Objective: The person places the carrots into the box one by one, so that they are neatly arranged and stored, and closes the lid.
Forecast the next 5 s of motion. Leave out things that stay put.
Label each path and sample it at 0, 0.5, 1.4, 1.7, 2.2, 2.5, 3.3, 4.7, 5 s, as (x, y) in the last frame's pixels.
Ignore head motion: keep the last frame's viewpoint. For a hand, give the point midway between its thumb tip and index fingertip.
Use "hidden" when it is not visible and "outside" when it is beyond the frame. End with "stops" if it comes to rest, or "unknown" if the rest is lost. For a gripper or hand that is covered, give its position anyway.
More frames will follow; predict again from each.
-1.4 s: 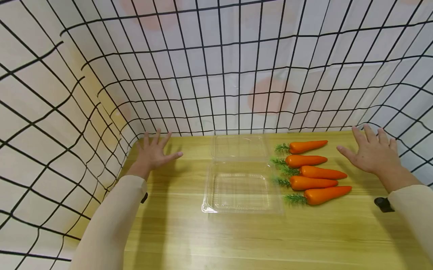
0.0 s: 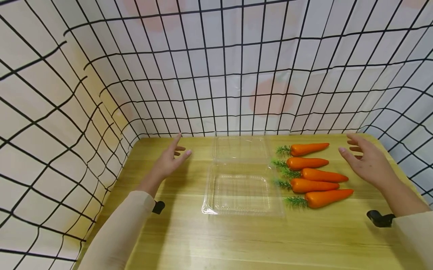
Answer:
orange toy carrot with green top: (324, 198) (324, 198) (324, 198) (324, 198) (322, 199) (323, 199) (321, 200) (310, 185) (294, 189)
left hand: (190, 141) (196, 146) (204, 161) (206, 163) (210, 167) (210, 168) (213, 169) stops
right hand: (345, 141) (341, 151) (331, 178) (327, 188) (322, 198) (322, 198) (318, 199) (310, 184) (296, 190)

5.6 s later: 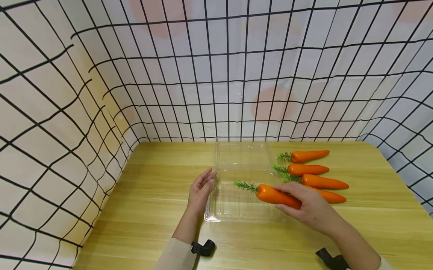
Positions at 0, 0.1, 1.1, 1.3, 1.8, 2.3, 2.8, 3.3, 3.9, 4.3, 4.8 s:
orange toy carrot with green top: (275, 197) (270, 197) (246, 207) stops
orange toy carrot with green top: (327, 197) (327, 197) (327, 197) (327, 197) (327, 197) (327, 197) (327, 197) (327, 197) (327, 197) (318, 194) (316, 197)
right hand: (277, 198) (272, 199) (245, 206) (242, 208) (243, 210) (243, 209) (253, 196) (290, 175) (322, 179) (316, 190) (313, 196)

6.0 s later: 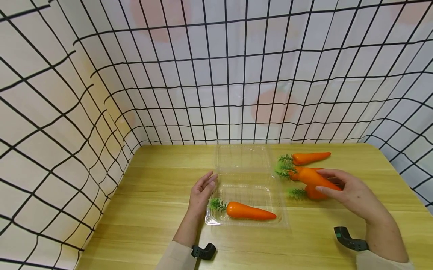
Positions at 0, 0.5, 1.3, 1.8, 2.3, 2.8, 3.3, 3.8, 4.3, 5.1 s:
orange toy carrot with green top: (315, 180) (296, 181) (267, 186) (253, 190) (247, 193) (245, 196) (246, 200) stops
right hand: (317, 179) (299, 181) (268, 185) (255, 190) (247, 193) (246, 195) (246, 198) (247, 200) (247, 195) (280, 182)

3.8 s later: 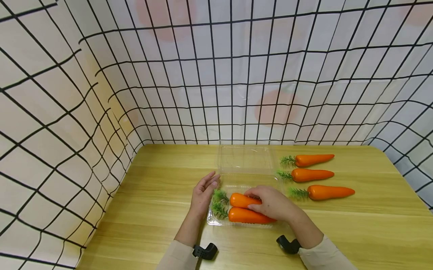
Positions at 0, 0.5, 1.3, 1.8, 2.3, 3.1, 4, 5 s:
orange toy carrot with green top: (327, 193) (327, 193) (327, 193) (327, 193) (327, 193) (324, 192) (325, 187) (306, 185)
right hand: (249, 201) (249, 196) (283, 183) (306, 182) (325, 184) (322, 192) (325, 189) (307, 186)

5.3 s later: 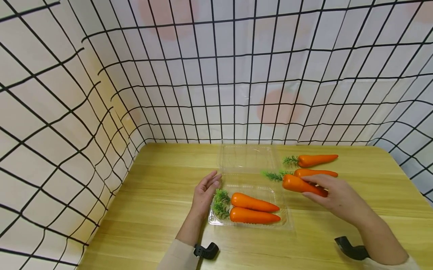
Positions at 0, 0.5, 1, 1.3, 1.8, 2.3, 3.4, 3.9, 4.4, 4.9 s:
orange toy carrot with green top: (301, 185) (287, 186) (272, 185) (265, 186) (255, 189) (251, 190) stops
right hand: (303, 187) (290, 188) (275, 186) (267, 186) (258, 189) (253, 188) (259, 185) (279, 179) (299, 174) (307, 172)

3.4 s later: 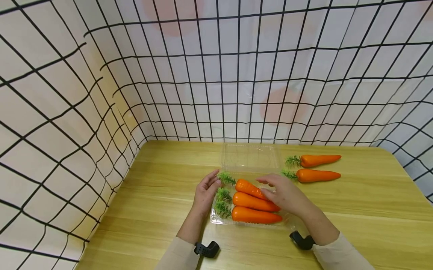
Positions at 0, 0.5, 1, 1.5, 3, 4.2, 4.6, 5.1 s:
orange toy carrot with green top: (315, 175) (315, 175) (315, 175) (314, 175) (320, 172) (307, 165) (297, 168) (283, 176)
right hand: (261, 185) (281, 179) (302, 174) (310, 173) (319, 173) (308, 165) (299, 170) (287, 178)

